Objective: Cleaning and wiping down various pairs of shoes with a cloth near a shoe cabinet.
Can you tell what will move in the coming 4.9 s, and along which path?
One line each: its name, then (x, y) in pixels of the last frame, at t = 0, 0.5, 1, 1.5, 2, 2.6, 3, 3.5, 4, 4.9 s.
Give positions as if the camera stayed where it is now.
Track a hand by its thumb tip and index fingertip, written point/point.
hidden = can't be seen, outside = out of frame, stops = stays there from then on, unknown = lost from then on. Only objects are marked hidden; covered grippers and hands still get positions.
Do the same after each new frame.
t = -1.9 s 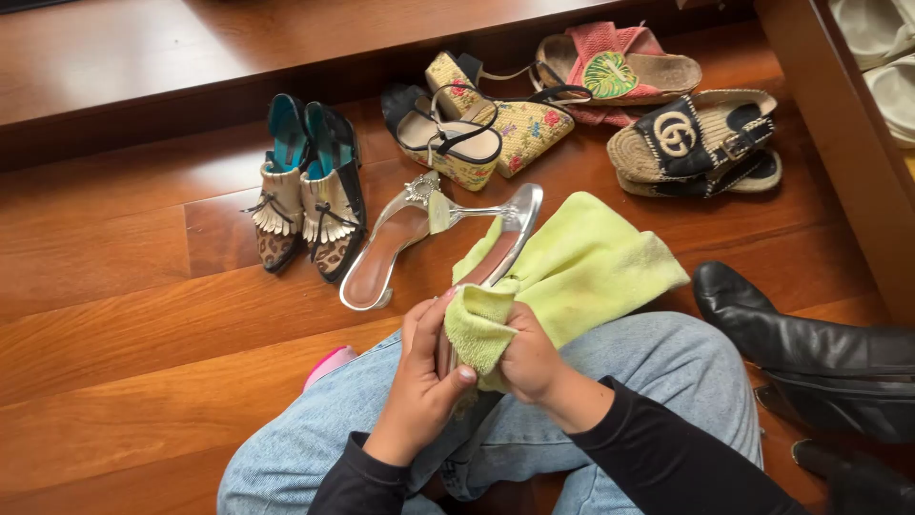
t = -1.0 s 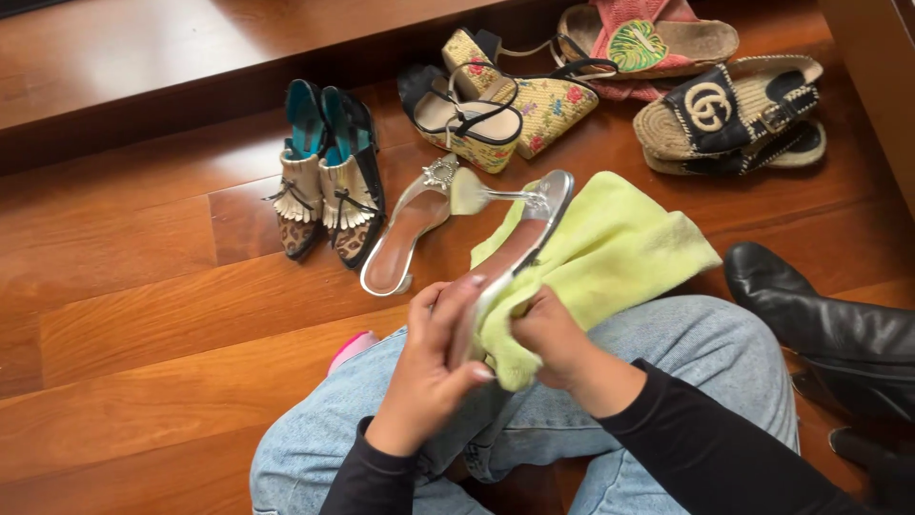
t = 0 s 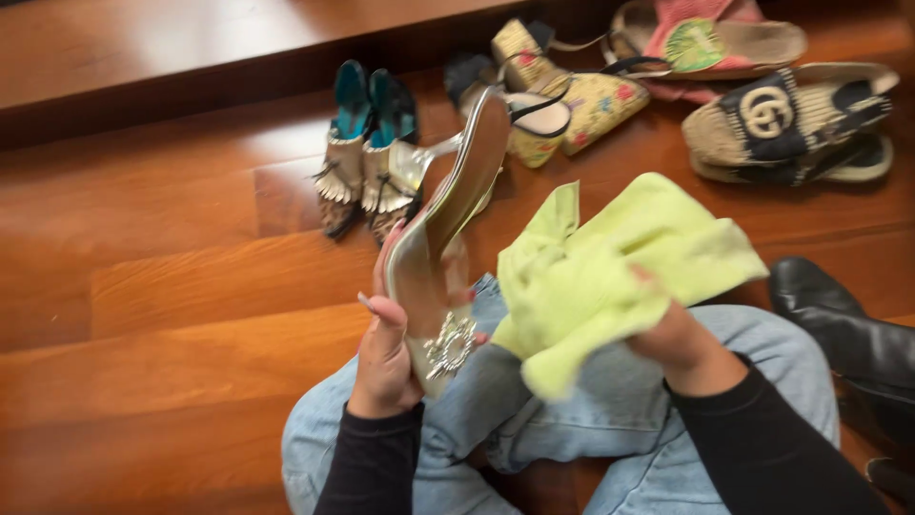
clear high-heeled mule with crystal brooch: (436, 243) (510, 284) (518, 284) (519, 294) (511, 291) (522, 291) (524, 295) (548, 298) (486, 273) (515, 277)
lime green cloth: (572, 298) (534, 311) (525, 316) (522, 312) (528, 310) (530, 321) (534, 318) (546, 339) (558, 303) (534, 305)
left hand: (370, 302)/(399, 230) (497, 340)/(498, 268) (506, 325)/(506, 269) (510, 341)/(511, 270) (527, 389)/(511, 271) (517, 404)/(517, 278) (537, 407)/(533, 295) (538, 423)/(551, 311) (440, 370)/(451, 253) (524, 400)/(503, 285)
right hand: (550, 355)/(525, 318) (521, 331)/(507, 310) (505, 361)/(492, 331) (515, 358)/(498, 338) (518, 336)/(496, 331) (526, 351)/(505, 331) (519, 351)/(503, 324) (552, 382)/(517, 327) (596, 333)/(562, 274) (593, 288)/(540, 262)

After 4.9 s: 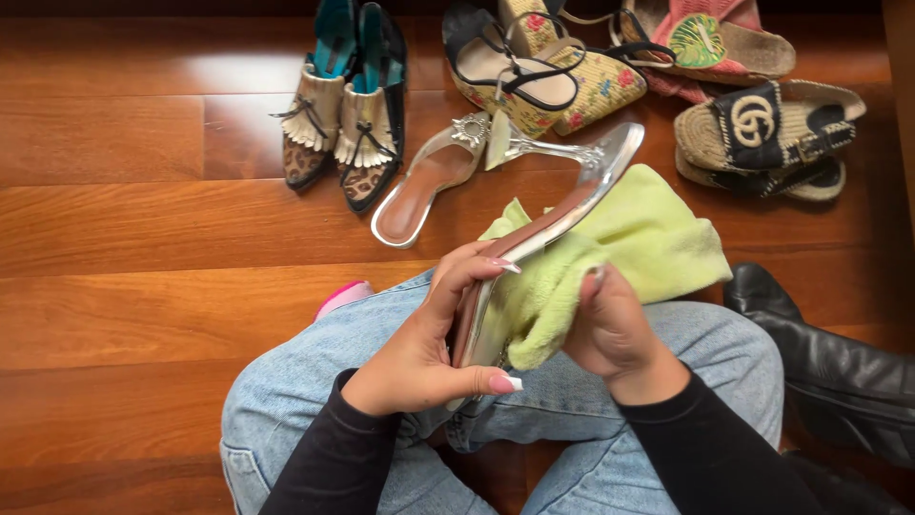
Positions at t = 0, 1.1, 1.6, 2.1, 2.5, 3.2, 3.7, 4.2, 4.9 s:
clear high-heeled mule with crystal brooch: (515, 257) (338, 225) (380, 199) (398, 214) (406, 215) (477, 227) (482, 233) (461, 241) (500, 218)
lime green cloth: (540, 293) (631, 157) (536, 125) stops
lime green cloth: (655, 240) (655, 240) (588, 254) (609, 251) (610, 253) (597, 257) (585, 257) (587, 257) (583, 245)
left hand: (510, 393)/(501, 265) (309, 295)/(279, 190) (357, 306)/(370, 193) (373, 318)/(387, 195) (392, 322)/(399, 195) (477, 316)/(449, 215) (450, 289)/(454, 218) (408, 261)/(437, 205) (394, 287)/(451, 211)
right hand: (595, 277)/(536, 240) (742, 108)/(722, 76) (641, 226)/(666, 180) (581, 302)/(584, 266) (545, 350)/(536, 289) (555, 219)/(501, 207) (487, 266)/(470, 245) (488, 317)/(468, 310) (454, 321)/(432, 294)

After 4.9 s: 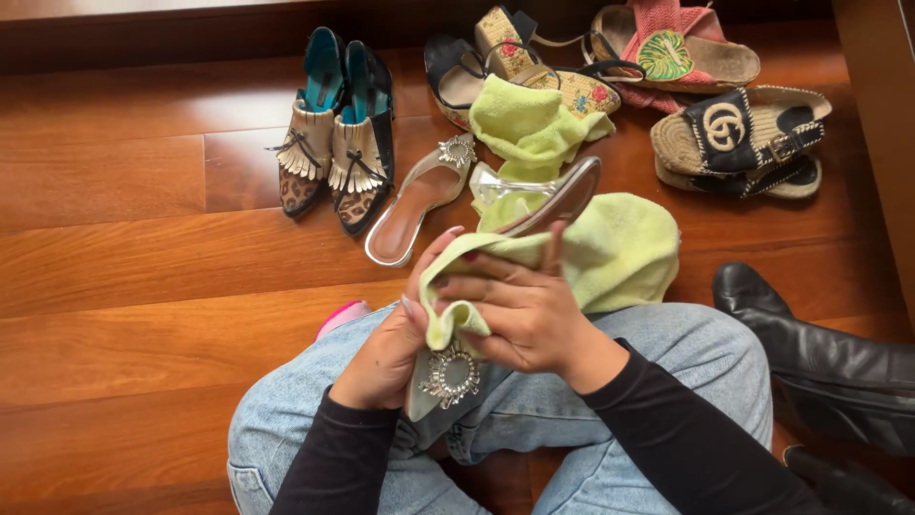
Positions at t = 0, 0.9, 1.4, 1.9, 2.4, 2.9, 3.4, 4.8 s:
clear high-heeled mule with crystal brooch: (503, 233) (449, 250) (491, 261) (503, 257) (513, 285) (517, 268) (494, 265) (497, 269)
lime green cloth: (583, 260) (585, 263) (584, 268) (593, 270) (599, 274) (599, 269) (589, 266) (588, 263)
left hand: (405, 298)/(457, 229) (381, 321)/(411, 226) (479, 331)/(475, 243) (494, 332)/(485, 249) (516, 390)/(509, 266) (523, 360)/(506, 265) (485, 336)/(479, 253) (501, 341)/(487, 260)
right hand: (460, 334)/(440, 309) (510, 299)/(483, 284) (538, 269)/(492, 270) (519, 286)/(492, 273) (494, 344)/(482, 338) (495, 319)/(492, 288) (512, 309)/(492, 281) (544, 284)/(525, 263)

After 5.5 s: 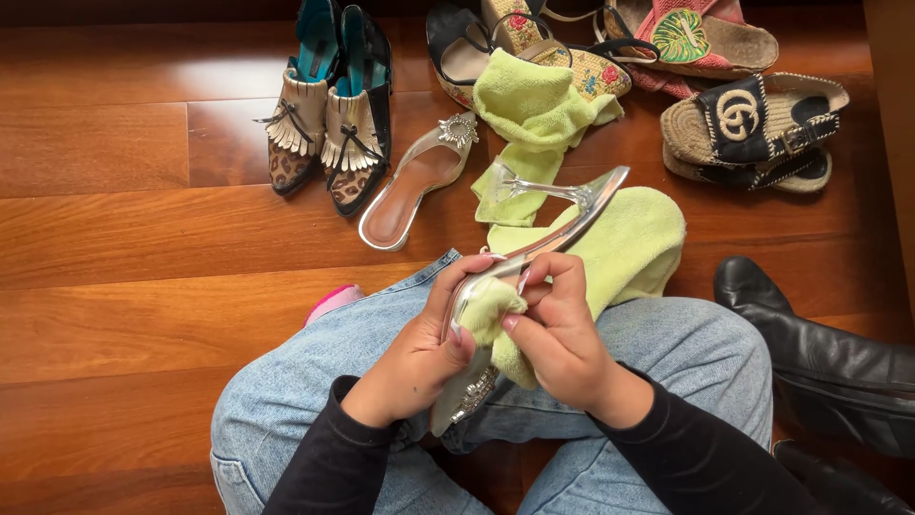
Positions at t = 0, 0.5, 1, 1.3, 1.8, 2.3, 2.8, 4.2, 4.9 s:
clear high-heeled mule with crystal brooch: (500, 275) (507, 288) (503, 274) (514, 279) (531, 314) (487, 268) (505, 274) (395, 252) (497, 308)
lime green cloth: (600, 260) (601, 269) (599, 250) (596, 257) (597, 262) (580, 261) (591, 259) (572, 267) (604, 262)
left hand: (470, 336)/(489, 257) (468, 349)/(505, 270) (473, 337)/(495, 252) (452, 340)/(499, 256) (468, 344)/(529, 282) (459, 328)/(484, 247) (454, 324)/(497, 251) (332, 318)/(413, 220) (354, 244)/(456, 246)
right hand: (512, 320)/(524, 277) (536, 325)/(531, 255) (536, 321)/(574, 238) (523, 343)/(548, 275) (496, 383)/(470, 374) (551, 286)/(564, 199) (512, 326)/(531, 261) (558, 223)/(571, 180) (594, 365)/(640, 222)

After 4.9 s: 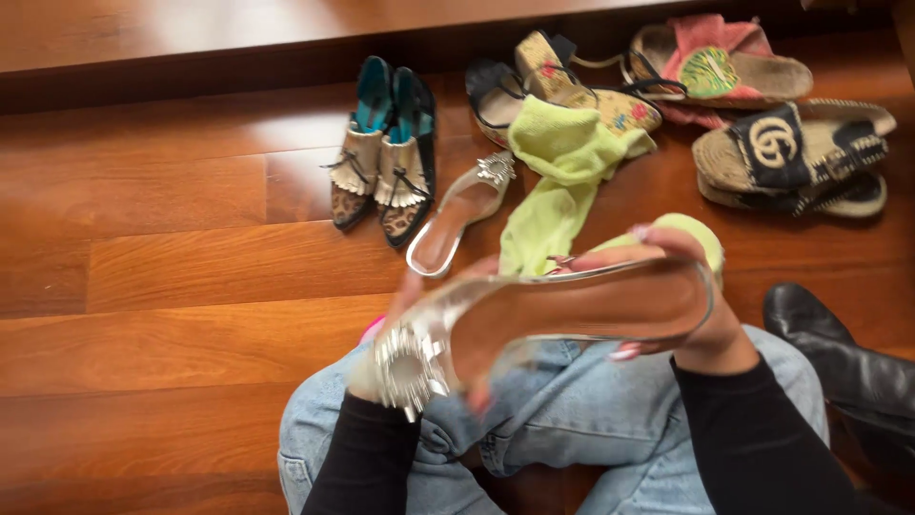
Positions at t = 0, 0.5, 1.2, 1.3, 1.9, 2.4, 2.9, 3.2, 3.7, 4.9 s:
clear high-heeled mule with crystal brooch: (529, 318) (424, 322) (420, 309) (423, 303) (438, 298) (480, 327) (481, 329) (480, 316) (475, 305) (469, 316)
lime green cloth: (565, 169) (565, 169) (565, 169) (565, 169) (565, 169) (565, 169) (565, 169) (565, 169) (565, 169) (583, 245)
left hand: (403, 268)/(492, 267) (230, 319)/(289, 273) (230, 322)/(295, 232) (236, 319)/(299, 221) (427, 313)/(325, 228) (470, 317)/(410, 226) (473, 310)/(418, 227) (489, 313)/(427, 234) (501, 315)/(429, 233) (415, 289)/(398, 232)
right hand: (620, 365)/(646, 231) (503, 391)/(512, 404) (517, 389)/(513, 324) (532, 362)/(527, 299) (535, 351)/(513, 290) (507, 330)/(485, 283) (514, 319)/(496, 274) (492, 345)/(488, 331) (500, 334)/(509, 327) (550, 278)/(546, 286)

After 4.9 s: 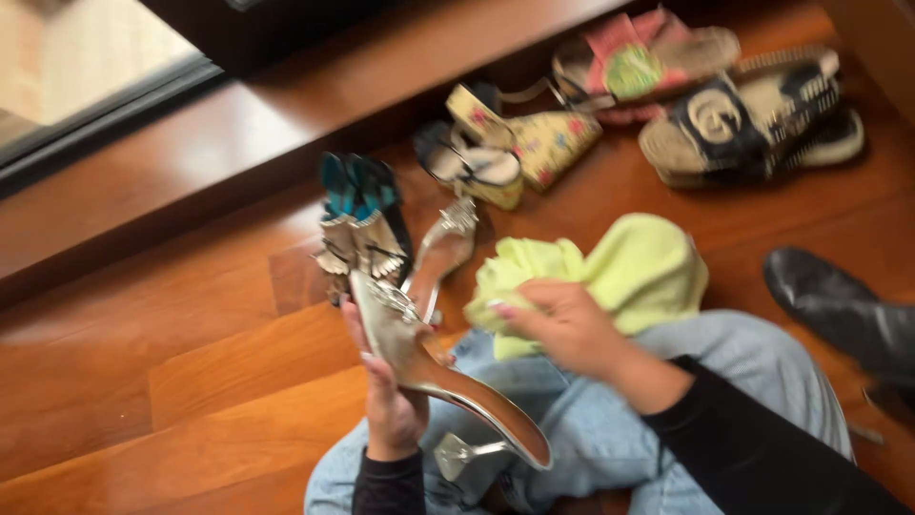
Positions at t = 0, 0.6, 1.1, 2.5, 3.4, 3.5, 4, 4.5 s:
clear high-heeled mule with crystal brooch: (429, 372) (431, 356) (435, 366) (422, 361) (436, 357) (434, 352) (438, 369) (423, 368)
lime green cloth: (522, 283) (471, 312) (458, 320) (461, 323) (470, 315) (470, 313) (465, 317) (455, 322)
left hand: (363, 363)/(350, 299) (414, 386)/(389, 305) (420, 386)/(406, 304) (434, 384)/(405, 323) (449, 400)/(429, 319) (458, 396)/(430, 316) (401, 380)/(410, 302) (395, 397)/(382, 312)
right hand: (506, 315)/(507, 320) (473, 321)/(461, 308) (468, 373)/(457, 314) (476, 347)/(459, 320) (462, 368)/(452, 320) (462, 350)/(453, 319) (451, 387)/(435, 365) (460, 391)/(443, 348)

